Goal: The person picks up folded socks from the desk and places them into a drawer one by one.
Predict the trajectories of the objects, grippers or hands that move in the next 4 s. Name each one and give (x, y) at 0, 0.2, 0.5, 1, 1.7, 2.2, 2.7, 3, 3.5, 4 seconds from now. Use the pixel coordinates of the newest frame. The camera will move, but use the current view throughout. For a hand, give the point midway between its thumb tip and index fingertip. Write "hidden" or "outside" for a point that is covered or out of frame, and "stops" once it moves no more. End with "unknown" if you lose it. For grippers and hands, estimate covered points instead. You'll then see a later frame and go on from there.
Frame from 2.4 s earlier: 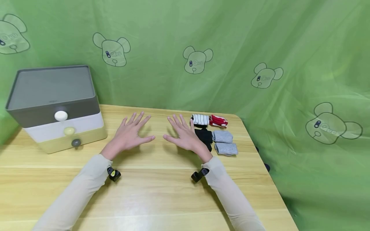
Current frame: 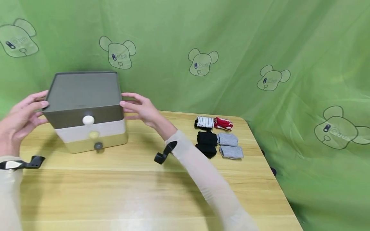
three-tier plastic drawer organizer: (87, 110) (104, 112) (126, 111) (154, 108) (158, 105) stops
dark gray drawer with white knob: (87, 117) (103, 117) (126, 117) (154, 113) (158, 112) (158, 112) (158, 111) (157, 116) (158, 123) (159, 128)
white drawer with yellow knob: (92, 132) (107, 132) (128, 131) (153, 128) (154, 126) (154, 126) (154, 126) (154, 126) hidden hidden
right hand: (132, 99) (147, 100) (168, 101) (193, 101) (197, 105) (171, 119) (167, 116) (166, 122) (167, 136) (166, 151)

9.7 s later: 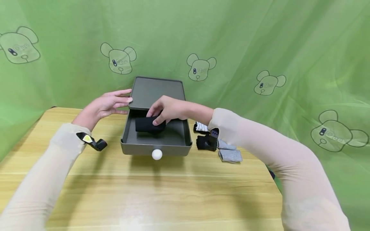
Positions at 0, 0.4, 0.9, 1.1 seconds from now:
folded black socks: (150, 125) (145, 130) stops

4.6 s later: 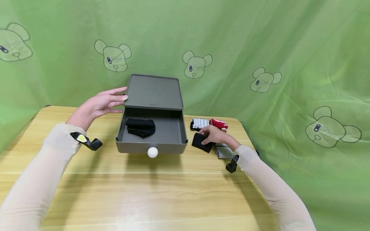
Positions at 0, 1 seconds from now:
folded black socks: (202, 142) (210, 124)
right hand: (209, 138) (216, 122)

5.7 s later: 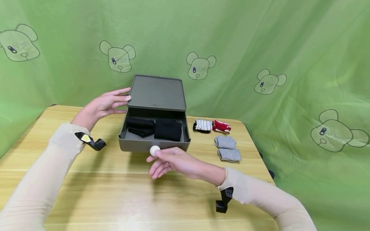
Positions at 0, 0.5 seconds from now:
right hand: (160, 157) (161, 146)

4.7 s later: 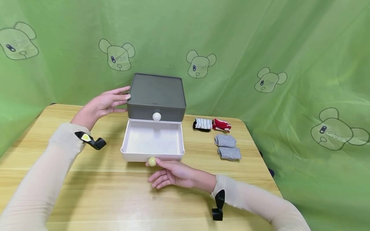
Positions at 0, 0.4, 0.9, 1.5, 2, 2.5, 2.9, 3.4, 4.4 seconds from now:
folded light gray socks: (229, 153) (229, 153) (229, 153) (229, 153) (228, 154) (229, 156) (228, 156) (219, 150) (177, 124)
right hand: (160, 161) (159, 168) (175, 144) (223, 139) (233, 150) (235, 154) (234, 154) (225, 146) (187, 119)

